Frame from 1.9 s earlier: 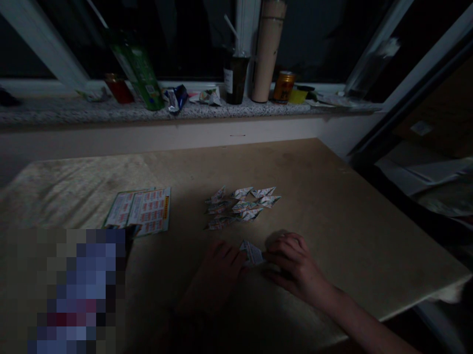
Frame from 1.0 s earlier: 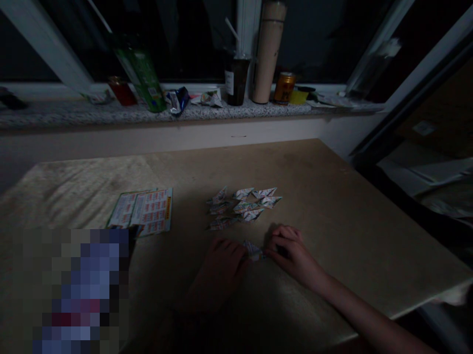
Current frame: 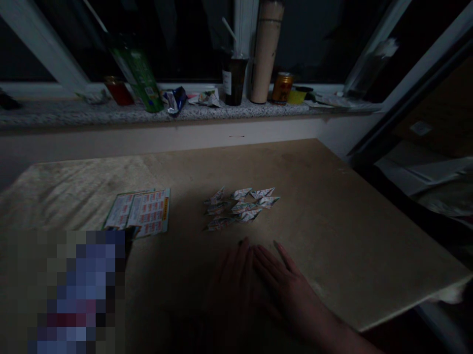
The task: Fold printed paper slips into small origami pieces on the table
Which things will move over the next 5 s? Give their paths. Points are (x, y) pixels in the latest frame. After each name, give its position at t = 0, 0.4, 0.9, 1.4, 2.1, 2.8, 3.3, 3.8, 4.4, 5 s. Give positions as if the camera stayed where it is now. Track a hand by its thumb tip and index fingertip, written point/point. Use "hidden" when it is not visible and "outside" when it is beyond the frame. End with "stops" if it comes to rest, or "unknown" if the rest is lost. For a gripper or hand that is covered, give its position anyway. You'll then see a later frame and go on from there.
small folded printed paper slip: (249, 247) (246, 249) (246, 251) (246, 251) (248, 251) (246, 254) (246, 255) (249, 237) stops
left hand: (253, 278)/(252, 250) (264, 302)/(247, 259) (261, 302)/(247, 264) (258, 304)/(247, 264) (257, 306)/(246, 267) (252, 300)/(243, 265) (243, 298)/(238, 265) (237, 251)/(236, 232) (242, 244)/(244, 246) (239, 245)/(244, 258)
right hand: (267, 297)/(249, 259) (272, 295)/(251, 259) (268, 290)/(250, 262) (266, 293)/(251, 261) (257, 259)/(253, 249) (247, 269)/(241, 251) (247, 265)/(239, 252) (246, 243)/(249, 231) (250, 241)/(256, 235) (247, 243)/(252, 248)

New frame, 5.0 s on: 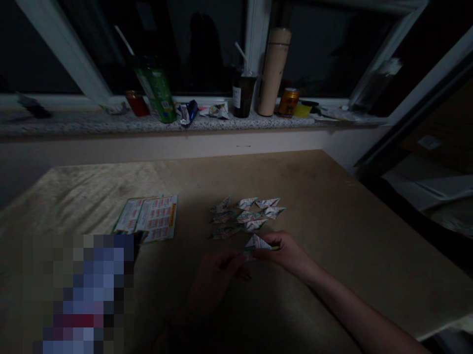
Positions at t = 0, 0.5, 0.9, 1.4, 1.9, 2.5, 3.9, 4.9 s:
small folded printed paper slip: (256, 247) (257, 250) (257, 248) (255, 255) (255, 256) (253, 258) (239, 248) (250, 254)
left hand: (244, 255)/(249, 270) (246, 260)/(238, 289) (239, 258)/(240, 261) (237, 267)/(240, 267) (243, 267)/(243, 276) (239, 264)/(241, 267) (243, 252)/(253, 271) (246, 257)/(258, 269)
right hand: (253, 254)/(257, 259) (254, 260)/(257, 267) (257, 254)/(258, 258) (255, 261)/(257, 266) (252, 263)/(257, 268) (250, 264)/(254, 269) (258, 244)/(256, 245) (262, 257)/(271, 276)

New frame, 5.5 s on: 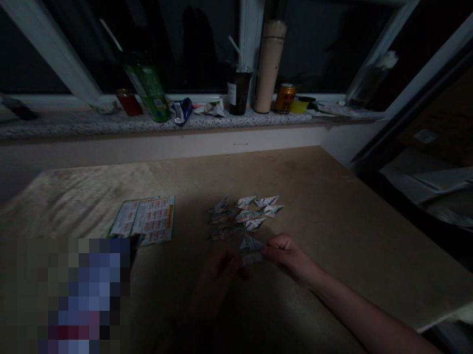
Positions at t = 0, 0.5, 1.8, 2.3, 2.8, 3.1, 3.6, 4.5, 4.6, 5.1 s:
small folded printed paper slip: (251, 250) (248, 249) (252, 245) (252, 250) (250, 247) (248, 253) (245, 258) (239, 257) (237, 253) (244, 256)
left hand: (241, 255)/(242, 270) (236, 252)/(233, 274) (238, 251)/(239, 243) (250, 266)/(245, 247) (250, 262)/(250, 250) (253, 267)/(253, 258) (245, 255)/(249, 260) (238, 252)/(242, 258) (246, 259)/(246, 255) (255, 268)/(253, 267)
right hand: (261, 251)/(283, 261) (264, 241)/(276, 261) (267, 236)/(282, 253) (267, 232)/(279, 247) (257, 249)/(256, 236) (250, 257)/(246, 237) (253, 255)/(244, 237) (255, 263)/(238, 257) (255, 263)/(238, 261) (250, 255)/(251, 253)

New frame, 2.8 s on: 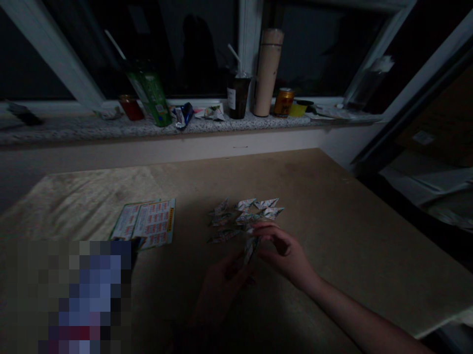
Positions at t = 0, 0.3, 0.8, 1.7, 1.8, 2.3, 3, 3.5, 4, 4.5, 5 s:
small folded printed paper slip: (250, 250) (248, 256) (245, 261) (239, 260) (237, 256) (244, 258) (246, 260) (248, 264) (254, 270) (253, 274) (242, 258)
left hand: (251, 265)/(250, 253) (253, 269)/(253, 261) (245, 258)/(249, 263) (239, 255)/(242, 261) (247, 261)/(246, 258) (256, 271)/(254, 270) (255, 272)/(256, 286) (258, 276)/(258, 293) (249, 262)/(254, 280) (247, 263)/(252, 278) (245, 260)/(247, 292)
right hand: (257, 252)/(256, 239) (250, 260)/(247, 240) (253, 258)/(244, 239) (255, 266)/(238, 260) (255, 266)/(239, 264) (250, 258)/(252, 256) (250, 256)/(258, 264) (249, 256)/(249, 270) (248, 254)/(247, 267) (247, 257)/(244, 267) (246, 255)/(251, 268)

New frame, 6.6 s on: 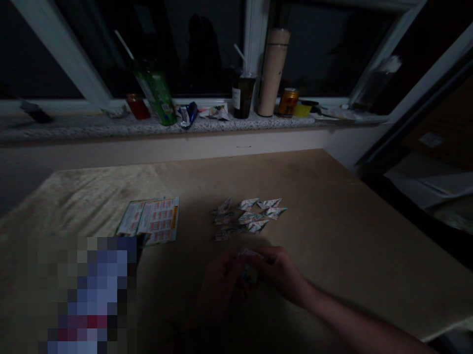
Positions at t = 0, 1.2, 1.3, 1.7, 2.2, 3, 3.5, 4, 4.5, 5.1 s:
small folded printed paper slip: (248, 265) (250, 251) (249, 251) (250, 251) (249, 253) (250, 261) (249, 261) (252, 261) (250, 261) (250, 266)
left hand: (244, 256)/(249, 262) (237, 253)/(238, 276) (237, 253)/(237, 278) (236, 254)/(238, 272) (238, 252)/(237, 277) (240, 259)/(244, 251) (238, 263)/(242, 255) (240, 275)/(250, 266) (244, 277)/(249, 270) (242, 255)/(244, 256)
right hand: (247, 259)/(248, 272) (247, 263)/(253, 282) (247, 262)/(254, 281) (247, 263)/(252, 283) (256, 247)/(258, 274) (253, 255)/(251, 252) (254, 257)/(249, 244) (261, 276)/(259, 268) (259, 274)/(260, 272) (257, 256)/(257, 259)

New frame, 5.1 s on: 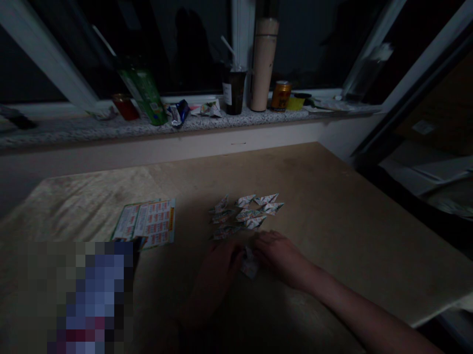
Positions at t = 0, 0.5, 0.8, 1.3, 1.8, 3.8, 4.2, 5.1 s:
right hand: (256, 252)/(256, 256) (253, 252)/(255, 257) (253, 252)/(254, 254) (254, 252)/(253, 254) (254, 253)/(252, 254) (251, 251)/(253, 254) (265, 283)/(258, 262) (266, 289)/(252, 262)

